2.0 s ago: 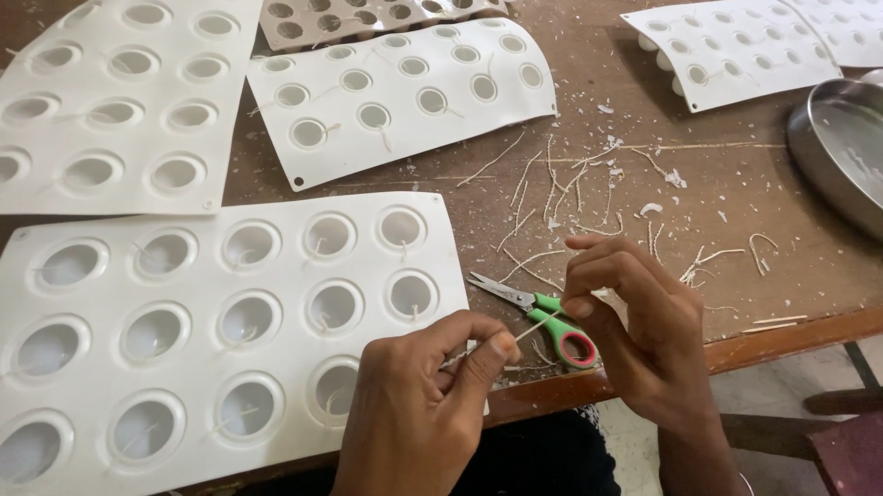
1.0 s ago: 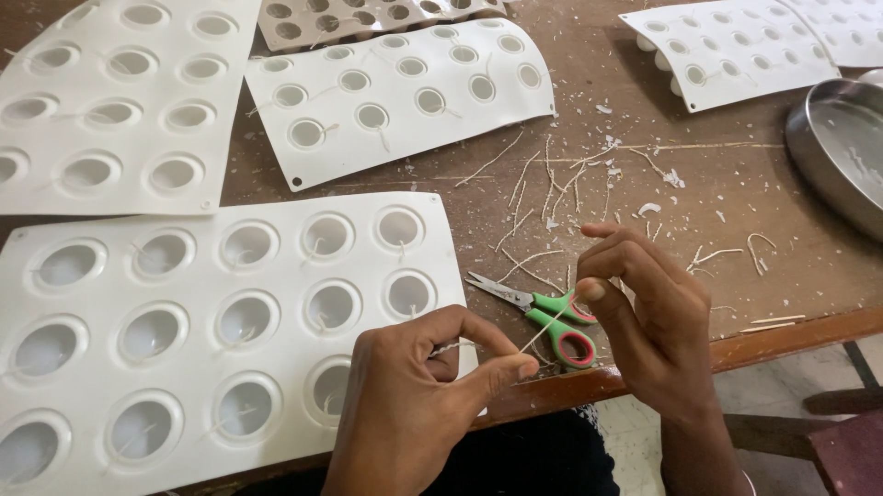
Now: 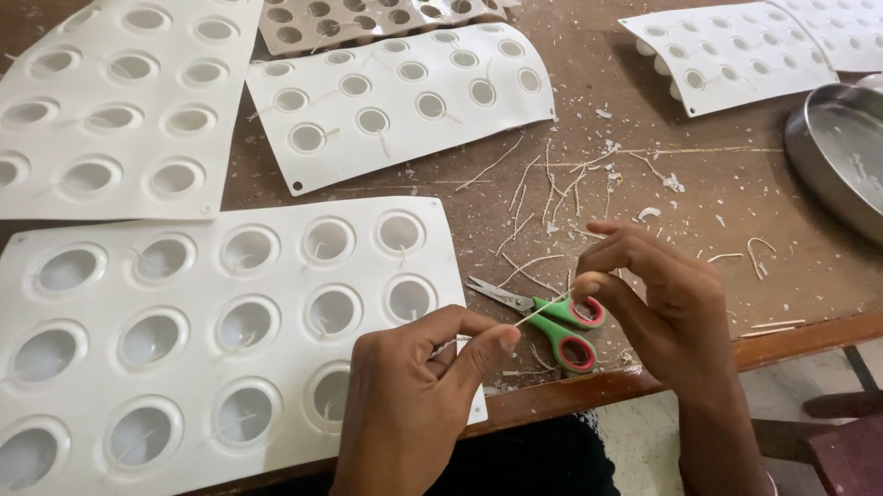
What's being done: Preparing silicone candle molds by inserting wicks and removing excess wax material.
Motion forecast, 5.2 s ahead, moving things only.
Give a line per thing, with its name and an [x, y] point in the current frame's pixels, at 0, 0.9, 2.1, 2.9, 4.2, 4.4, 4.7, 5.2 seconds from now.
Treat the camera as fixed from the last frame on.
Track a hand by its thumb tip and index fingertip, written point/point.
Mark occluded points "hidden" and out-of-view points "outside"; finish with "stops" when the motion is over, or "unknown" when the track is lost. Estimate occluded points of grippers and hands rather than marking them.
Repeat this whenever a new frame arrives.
thin white wick string: [542, 309] [572, 249] [520, 202] [523, 220] stops
thin white wick string: [446, 344] [448, 331] [436, 319] [463, 338] [536, 347] [535, 345] [542, 340] [543, 340]
left hand: [512, 325]/[504, 338] [514, 320]/[495, 322] [381, 260]/[446, 281] [376, 272]/[469, 279] [519, 361]/[514, 359] [507, 359]/[502, 361] [501, 352]/[500, 363] [492, 332]/[495, 382]
right hand: [582, 276]/[588, 283] [591, 228]/[592, 241] [517, 175]/[507, 168] [507, 362]/[497, 311] [568, 331]/[561, 335] [582, 324]/[576, 332] [594, 317]/[592, 321] [600, 315]/[597, 322]

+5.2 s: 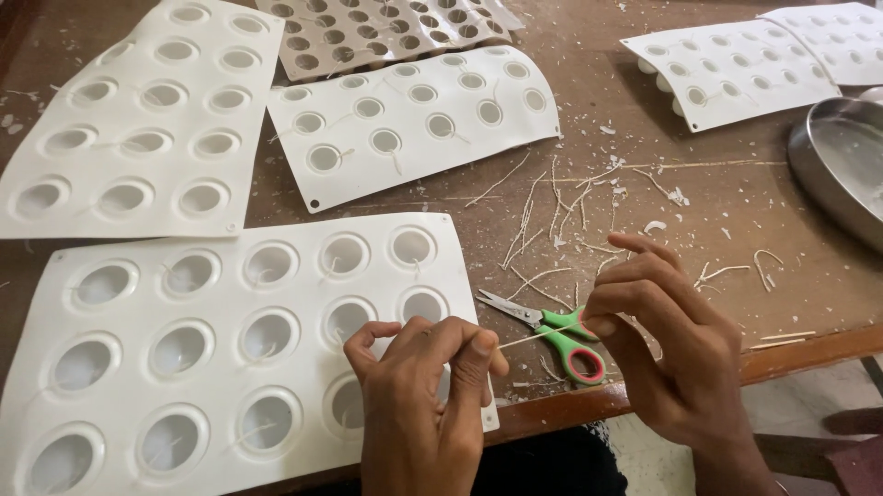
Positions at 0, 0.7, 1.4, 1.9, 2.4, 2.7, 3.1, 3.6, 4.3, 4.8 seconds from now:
thin white wick string: [538, 336] [545, 337] [557, 329] [569, 330] [585, 316] [599, 342] [584, 369] [583, 357] [585, 369] [598, 354]
left hand: [488, 327]/[494, 376] [492, 326]/[495, 387] [515, 335]/[510, 358] [535, 356]/[519, 353] [510, 350]/[500, 350] [553, 355]/[533, 314] [604, 390]/[590, 341] [580, 368]/[572, 362] [590, 382]/[581, 372] [574, 374]/[566, 374]
right hand: [592, 312]/[589, 318] [600, 307]/[601, 321] [608, 301]/[611, 325] [620, 298]/[622, 321] [650, 280]/[653, 306] [633, 307]/[640, 325] [585, 359]/[604, 359] [647, 347]/[637, 343] [591, 366]/[605, 355] [629, 329]/[642, 324]

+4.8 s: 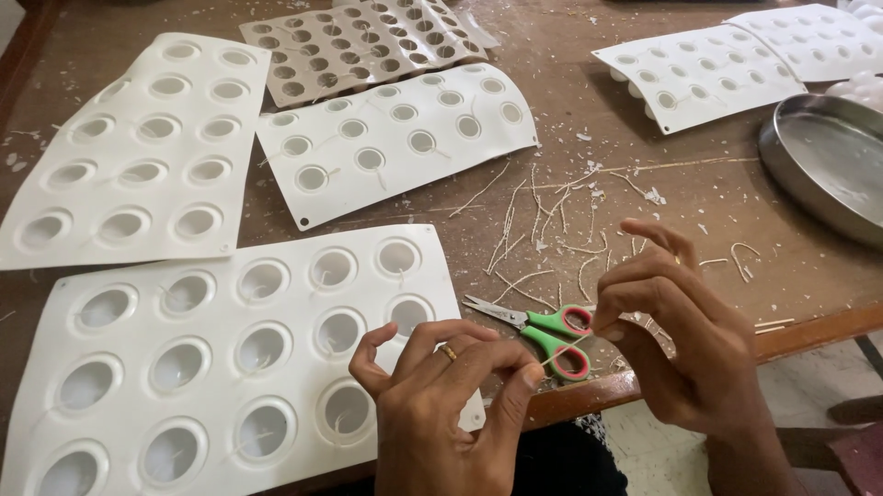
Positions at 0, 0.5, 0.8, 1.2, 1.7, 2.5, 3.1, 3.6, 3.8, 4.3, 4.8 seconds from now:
thin white wick string: [566, 347] [570, 340] [574, 336] [577, 332] [629, 257] [476, 229] [485, 225] stops
left hand: [538, 366]/[532, 368] [525, 347]/[516, 377] [534, 355]/[517, 380] [541, 378]/[519, 377] [508, 375]/[495, 374] [493, 358]/[482, 360] [496, 358]/[485, 359] [503, 365]/[492, 364] [511, 368]/[501, 364] [531, 360]/[523, 359] [528, 362]/[522, 355]
right hand: [591, 322]/[602, 315] [605, 307]/[612, 308] [613, 300]/[619, 302] [628, 283]/[637, 283] [638, 232]/[643, 233] [486, 197]/[488, 195] [499, 195]/[495, 194] [526, 179]/[521, 173] [569, 170]/[565, 164] [697, 254]/[688, 244] [716, 238]/[705, 233]

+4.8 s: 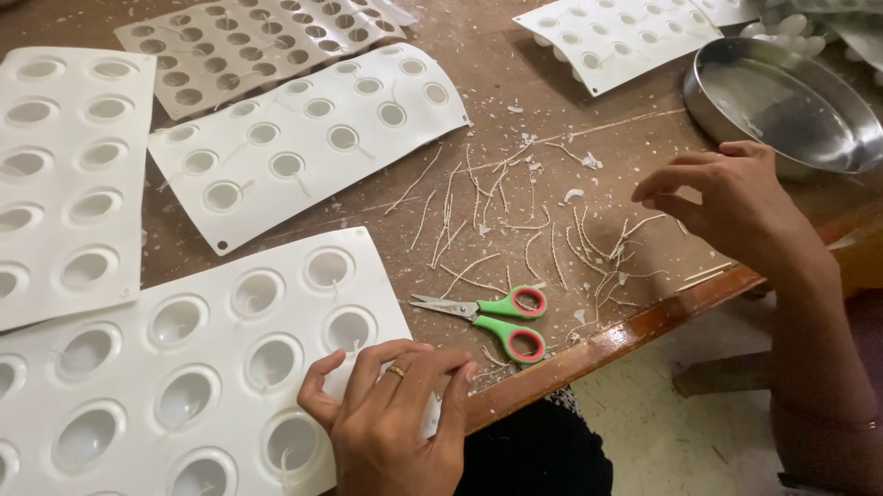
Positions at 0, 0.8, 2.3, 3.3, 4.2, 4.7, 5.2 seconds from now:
waxy white wick string: [643, 223] [618, 222] [391, 422] [401, 420] [413, 426] [431, 434] [430, 421]
left hand: [463, 371]/[455, 365] [465, 379]/[457, 377] [405, 370]/[400, 381] [410, 358]/[403, 399] [436, 366]/[424, 396] [445, 391]/[446, 373] [446, 385]/[433, 383]
right hand: [649, 208]/[638, 203] [667, 213]/[664, 200] [487, 365]/[478, 352] [483, 373]/[490, 365] [455, 407]/[454, 388] [468, 389]/[469, 383] [464, 400]/[472, 380]

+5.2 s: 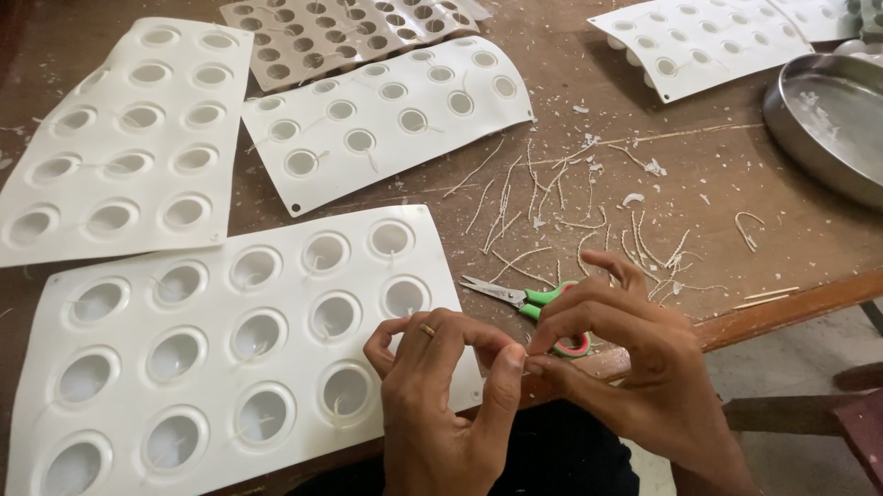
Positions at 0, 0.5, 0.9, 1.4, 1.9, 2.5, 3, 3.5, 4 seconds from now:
waxy white wick string: [527, 362] [530, 362] [531, 358] [533, 359] [533, 352] [546, 360] [533, 355] stops
left hand: [517, 352]/[503, 351] [516, 342]/[508, 351] [516, 357]/[519, 344] [526, 363]/[524, 347] [521, 356]/[512, 349] [547, 370]/[530, 353] [524, 353]/[519, 352] [531, 356]/[523, 351] [521, 353]/[520, 357]
right hand: [527, 372]/[539, 353] [536, 364]/[543, 351] [533, 369]/[543, 350] [532, 368]/[539, 350] [542, 370]/[544, 334] [545, 347]/[551, 341] [549, 355]/[587, 325] [553, 355]/[599, 336] [556, 358]/[604, 339]

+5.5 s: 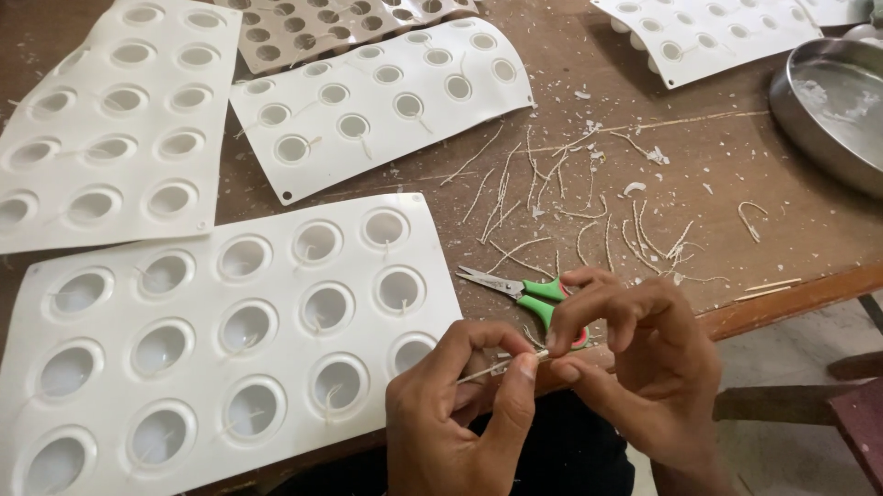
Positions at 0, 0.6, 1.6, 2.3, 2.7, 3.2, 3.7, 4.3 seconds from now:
waxy white wick string: [508, 364] [521, 365] [525, 346] [501, 345] [578, 355] [541, 341] [527, 332] [589, 305]
left hand: [525, 360]/[525, 352] [539, 357]/[534, 347] [517, 334]/[532, 336] [398, 315]/[424, 319] [352, 311]/[387, 315] [555, 365]/[541, 340] [498, 348]/[497, 346] [442, 348]/[446, 359]
right hand: [569, 358]/[614, 342] [565, 353]/[618, 333] [552, 368]/[615, 355] [574, 359]/[628, 352] [594, 343]/[644, 333] [564, 352]/[618, 344] [578, 321]/[586, 308] [590, 296]/[595, 288]

